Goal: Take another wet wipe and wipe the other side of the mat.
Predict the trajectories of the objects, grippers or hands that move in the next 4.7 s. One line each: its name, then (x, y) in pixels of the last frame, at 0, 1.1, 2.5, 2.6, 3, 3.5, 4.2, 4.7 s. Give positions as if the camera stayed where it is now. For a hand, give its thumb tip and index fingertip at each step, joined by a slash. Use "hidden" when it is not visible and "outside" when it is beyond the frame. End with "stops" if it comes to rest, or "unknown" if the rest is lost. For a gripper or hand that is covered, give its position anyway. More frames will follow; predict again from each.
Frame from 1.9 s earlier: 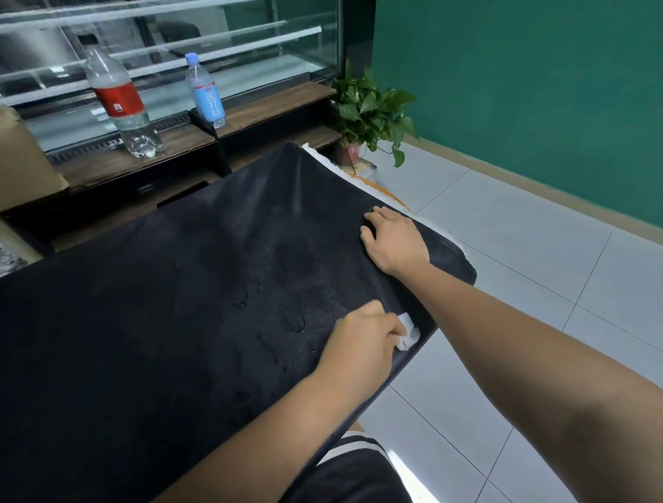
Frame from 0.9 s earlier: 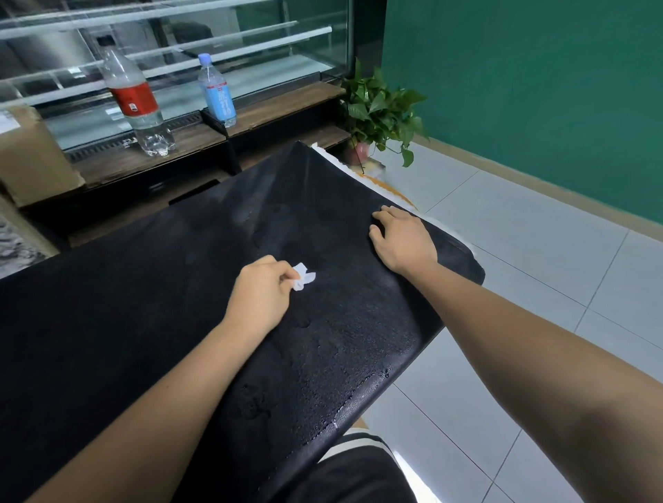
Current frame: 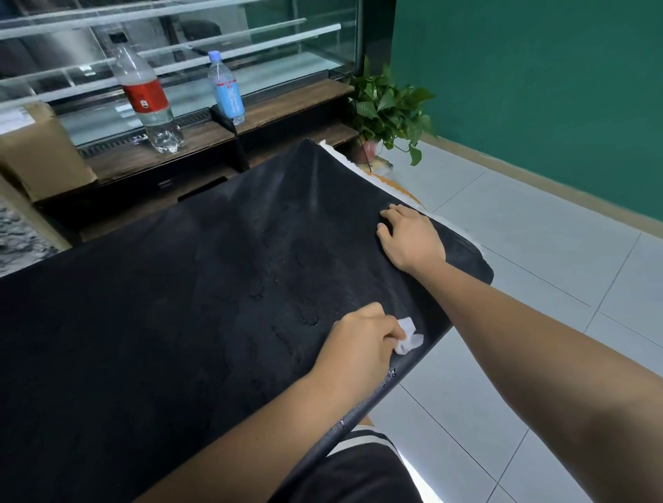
white wet wipe: (407, 336) (343, 305) (318, 335) (303, 320) (278, 284) (305, 286) (280, 292) (254, 308)
left hand: (387, 332)/(400, 337) (329, 313)/(341, 312) (302, 338)/(314, 340) (286, 326)/(298, 325) (261, 292)/(274, 290) (290, 293)/(300, 286) (216, 259)/(220, 247) (213, 240)/(205, 225)
right hand: (384, 222)/(386, 212) (385, 222)/(385, 215) (385, 222)/(386, 216) (385, 222)/(385, 215) (384, 223)/(385, 214) (388, 225)/(383, 211) (294, 309)/(274, 293) (269, 323)/(250, 314)

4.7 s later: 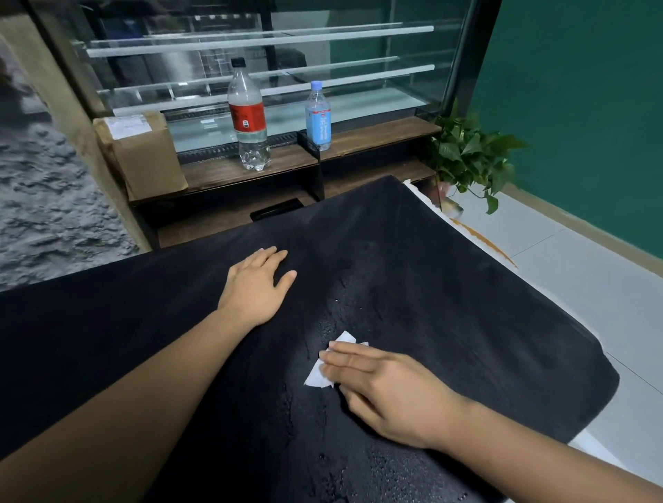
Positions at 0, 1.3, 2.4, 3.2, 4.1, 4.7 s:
white wet wipe: (331, 361) (321, 315) (378, 249) (320, 272) (336, 242) (313, 244)
left hand: (291, 270)/(283, 251) (290, 269)/(281, 250) (289, 268)/(281, 249) (289, 269)/(281, 249) (284, 265)/(273, 244) (275, 263)/(268, 243)
right hand: (347, 385)/(324, 366) (330, 338)/(311, 316) (382, 261)/(371, 249) (335, 285)/(313, 272) (336, 253)/(331, 248) (324, 255)/(307, 244)

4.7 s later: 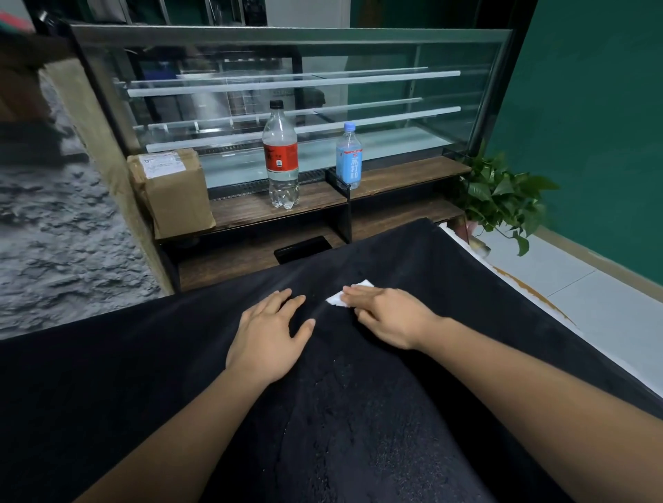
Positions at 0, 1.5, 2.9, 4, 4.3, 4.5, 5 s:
white wet wipe: (349, 295) (335, 269) (309, 261) (291, 269) (289, 269) (286, 270) (235, 287)
left hand: (309, 316)/(300, 291) (309, 315)/(298, 290) (308, 316)/(298, 293) (176, 333)/(175, 314) (156, 344)/(153, 322) stops
right hand: (361, 308)/(342, 294) (348, 280)/(330, 269) (303, 272)/(302, 268) (285, 283)/(282, 271) (284, 283)/(280, 276) (278, 283)/(278, 279) (218, 307)/(226, 290)

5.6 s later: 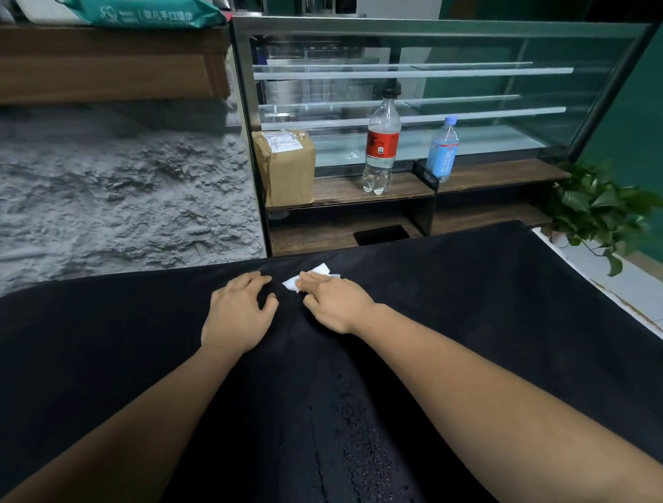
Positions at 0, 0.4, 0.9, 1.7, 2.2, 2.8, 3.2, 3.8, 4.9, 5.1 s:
white wet wipe: (307, 278) (356, 272) (400, 269) (315, 302) (323, 310) (404, 296) (421, 299) (336, 331) (416, 335) (426, 336)
right hand: (310, 292)/(299, 280) (362, 285)/(348, 272) (389, 282)/(389, 270) (294, 323)/(307, 293) (323, 331)/(311, 309) (406, 315)/(391, 296) (402, 313)/(411, 293) (311, 357)/(328, 320) (418, 360)/(403, 329) (414, 358)/(415, 327)

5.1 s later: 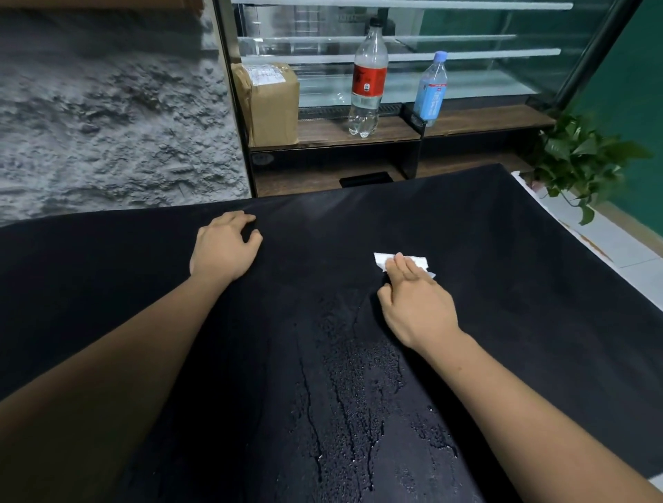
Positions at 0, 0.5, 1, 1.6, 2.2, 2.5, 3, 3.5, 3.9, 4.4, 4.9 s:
white wet wipe: (401, 264) (347, 282) (292, 306) (371, 297) (429, 299) (385, 321) (302, 376) (387, 359) (457, 346) (386, 386) (302, 440)
left hand: (255, 230)/(251, 218) (254, 231)/(250, 219) (254, 231)/(250, 219) (261, 239)/(255, 223) (283, 279)/(277, 258) stops
right hand: (389, 283)/(392, 258) (323, 305)/(340, 272) (279, 338)/(282, 299) (374, 320)/(357, 295) (421, 317)/(410, 296) (368, 343)/(374, 306) (293, 418)/(289, 367) (396, 389)/(370, 359) (456, 368)/(436, 342) (361, 417)/(371, 365) (289, 493)/(288, 421)

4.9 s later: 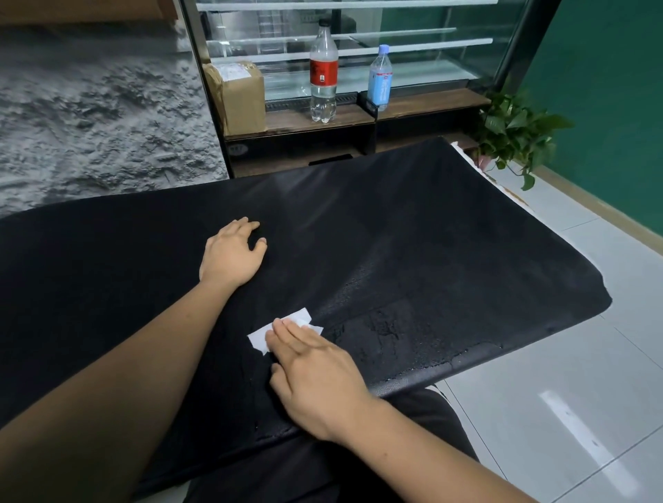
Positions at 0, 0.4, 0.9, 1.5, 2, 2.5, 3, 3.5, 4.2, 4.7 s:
white wet wipe: (282, 331) (340, 313) (412, 299) (338, 345) (283, 380) (375, 357) (391, 370) (298, 415) (413, 376) (492, 347)
left hand: (261, 238)/(255, 224) (261, 242)/(255, 226) (263, 255)/(258, 238) (276, 274)/(271, 255) stops
right hand: (275, 361)/(271, 322) (342, 332)/(326, 305) (407, 318)/(396, 296) (314, 380)/(326, 335) (271, 424)/(271, 370) (378, 387)/(363, 350) (384, 406)/(376, 360) (306, 474)/(289, 416) (427, 424)/(405, 376) (506, 384)/(487, 342)

